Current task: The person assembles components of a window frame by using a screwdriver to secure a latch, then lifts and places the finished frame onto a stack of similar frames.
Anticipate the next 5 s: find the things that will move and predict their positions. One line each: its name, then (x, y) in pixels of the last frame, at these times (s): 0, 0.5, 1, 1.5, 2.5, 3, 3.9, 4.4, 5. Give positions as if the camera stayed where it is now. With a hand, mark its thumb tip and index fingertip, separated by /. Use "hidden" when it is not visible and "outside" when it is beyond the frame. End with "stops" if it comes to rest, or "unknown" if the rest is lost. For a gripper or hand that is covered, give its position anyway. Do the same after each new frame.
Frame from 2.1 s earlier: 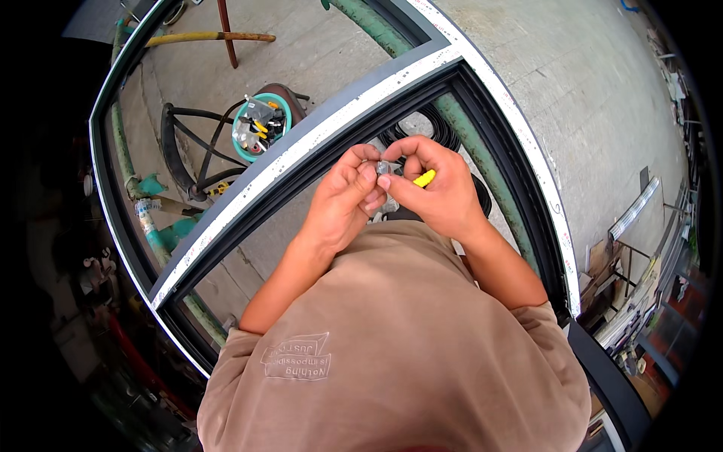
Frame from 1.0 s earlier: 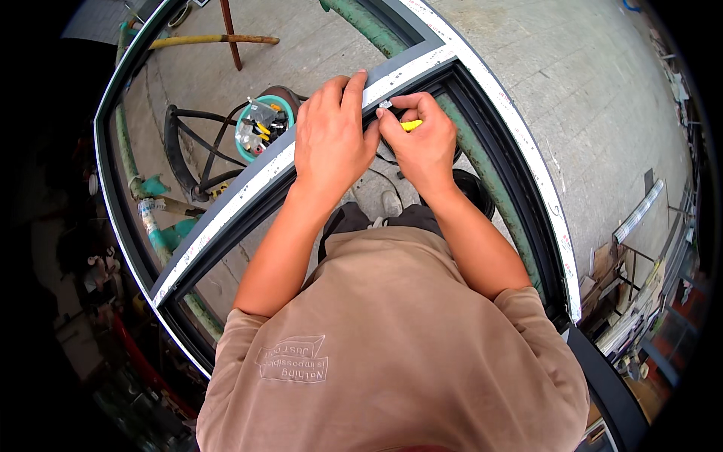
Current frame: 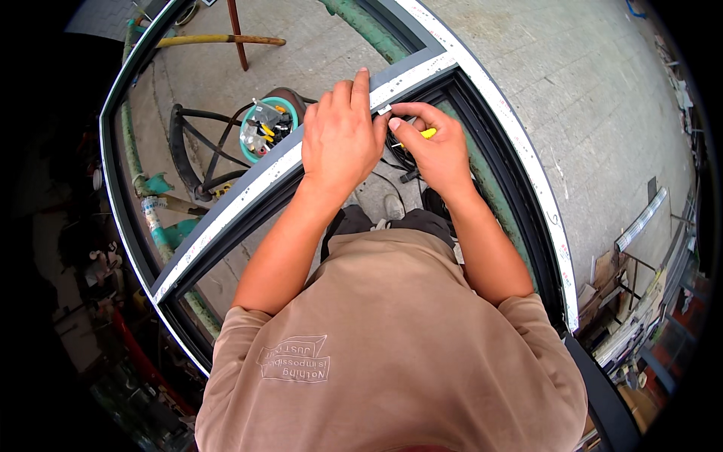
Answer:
yellow T-handle screwdriver: (426, 133) (434, 134) (456, 79) (429, 82) (413, 96) (405, 103) (405, 102) (417, 128) (399, 106)
right hand: (396, 125)/(397, 115) (402, 121)/(401, 113) (461, 81)/(448, 54) (422, 85)/(416, 62) (402, 90)/(387, 65) (430, 128)/(386, 75) (427, 132)/(386, 72) (403, 101)/(426, 95) (430, 99)/(394, 78)

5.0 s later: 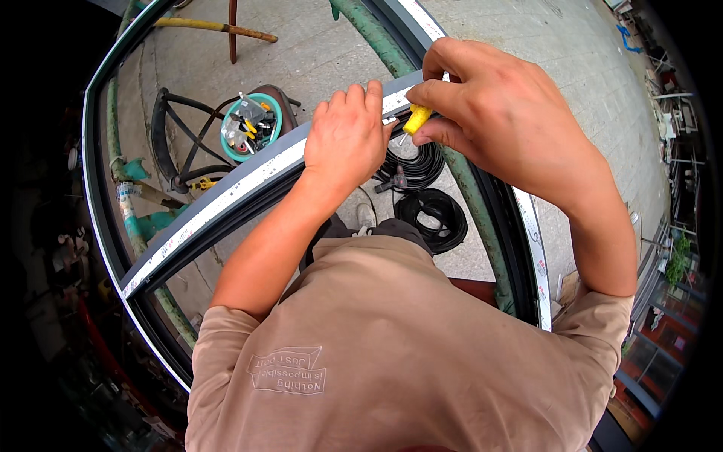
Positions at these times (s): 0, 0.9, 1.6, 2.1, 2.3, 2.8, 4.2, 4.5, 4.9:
yellow T-handle screwdriver: (417, 119) (401, 105) (399, 84) (432, 113) (431, 120) (430, 133) (445, 128) (402, 87) (444, 119)
right hand: (446, 117)/(417, 91) (431, 124)/(422, 108) (421, 104)/(437, 102) (449, 105)/(441, 89) (416, 104)/(425, 88) (455, 125)/(444, 112) (463, 159)/(447, 129) (435, 112)/(446, 94) (460, 127)/(444, 107)

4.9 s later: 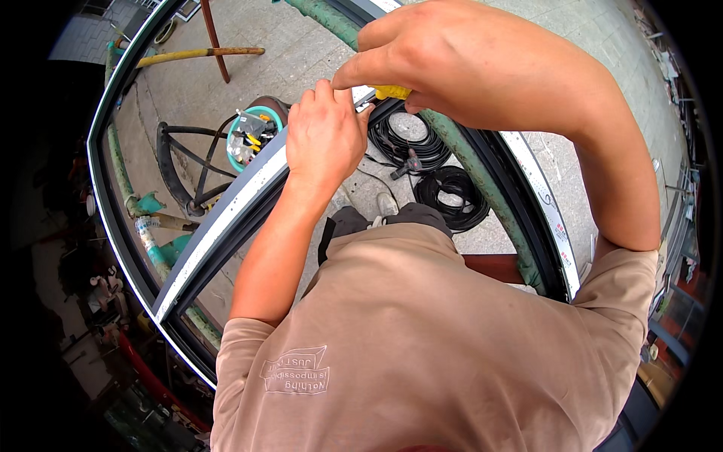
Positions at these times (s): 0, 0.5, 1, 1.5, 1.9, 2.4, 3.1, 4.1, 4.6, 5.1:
yellow T-handle screwdriver: (391, 93) (357, 87) (375, 104) (353, 63) (359, 95) (384, 107) (350, 69) (354, 92) (390, 120) (351, 97)
right hand: (409, 96)/(388, 80) (383, 90)/(397, 68) (406, 108)/(384, 95) (378, 86)/(375, 67) (407, 93)/(410, 75) (407, 116)/(406, 99) (357, 78)/(395, 68) (385, 94)/(402, 81) (391, 95)/(391, 81) (369, 96)/(399, 79)

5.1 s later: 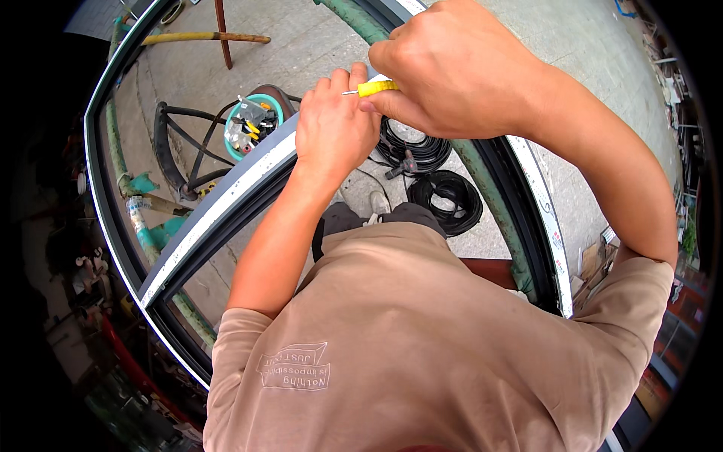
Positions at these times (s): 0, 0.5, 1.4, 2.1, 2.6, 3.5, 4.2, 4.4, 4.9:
yellow T-handle screwdriver: (375, 88) (376, 63) (410, 82) (396, 86) (386, 77) outside (414, 187) (405, 198) (413, 159)
left hand: (367, 106)/(360, 69) (375, 104)/(360, 74) (394, 103)/(367, 63) (385, 102)/(363, 59) (379, 100)/(364, 59) (378, 107)/(360, 60) (374, 112)/(360, 63) (371, 113)/(356, 65) (290, 190)/(279, 168)
right hand: (395, 89)/(424, 76) (389, 78)/(425, 77) (448, 83)/(396, 48) (400, 100)/(423, 72) (377, 90)/(403, 87) (459, 3)/outside (410, 193)/(414, 178) (401, 200)/(405, 187) (401, 164)/(407, 162)

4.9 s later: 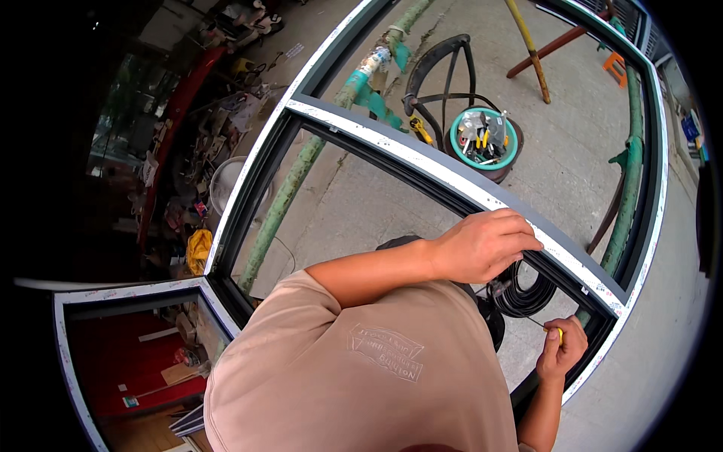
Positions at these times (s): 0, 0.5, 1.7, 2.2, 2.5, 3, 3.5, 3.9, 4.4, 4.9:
yellow T-handle screwdriver: (556, 333) (469, 228) (370, 139) (389, 177) (382, 207) (362, 228) (405, 235) (428, 242) (420, 242) (427, 246)
window sash with black handle and white film: (130, 296) (130, 296) hidden hidden hidden hidden (166, 269) (381, 134) (442, 185) (488, 215)
left hand: (517, 257)/(536, 247) (153, 195)/(134, 190) unknown
right hand: (552, 328)/(550, 328) (490, 215)/(486, 224) (373, 104)/(364, 129) (384, 143)/(371, 185) (364, 197)/(363, 215) (335, 221)/(347, 229) (405, 211)/(391, 193) (456, 227)/(432, 196) (434, 224)/(435, 220) (441, 226)/(430, 234)

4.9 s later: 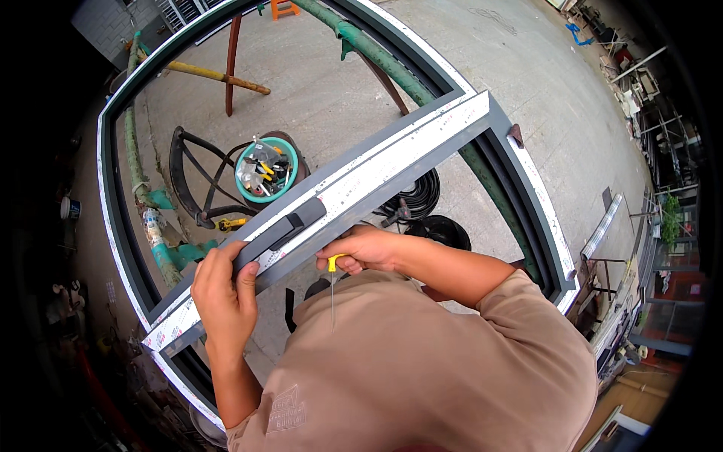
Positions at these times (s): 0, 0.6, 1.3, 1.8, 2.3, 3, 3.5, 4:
yellow T-handle screwdriver: (332, 269) (345, 263) (370, 261) (383, 237) (392, 234) (396, 219) (388, 223) (389, 222)
window sash with black handle and white film: (328, 201) (344, 198) (350, 200) (322, 209) (309, 223) (296, 235) stops
left hand: (253, 263)/(241, 251) (266, 252)/(253, 245) (310, 249)/(330, 255) (310, 249)/(328, 248) (321, 256)/(331, 249) (333, 258)/(341, 249) (343, 251)/(327, 237) (260, 251)/(263, 221)
right hand: (318, 250)/(322, 262) (334, 248)/(338, 264) (363, 247)/(368, 261) (382, 228)/(383, 238) (375, 209)/(390, 227) (382, 188)/(391, 217) stops

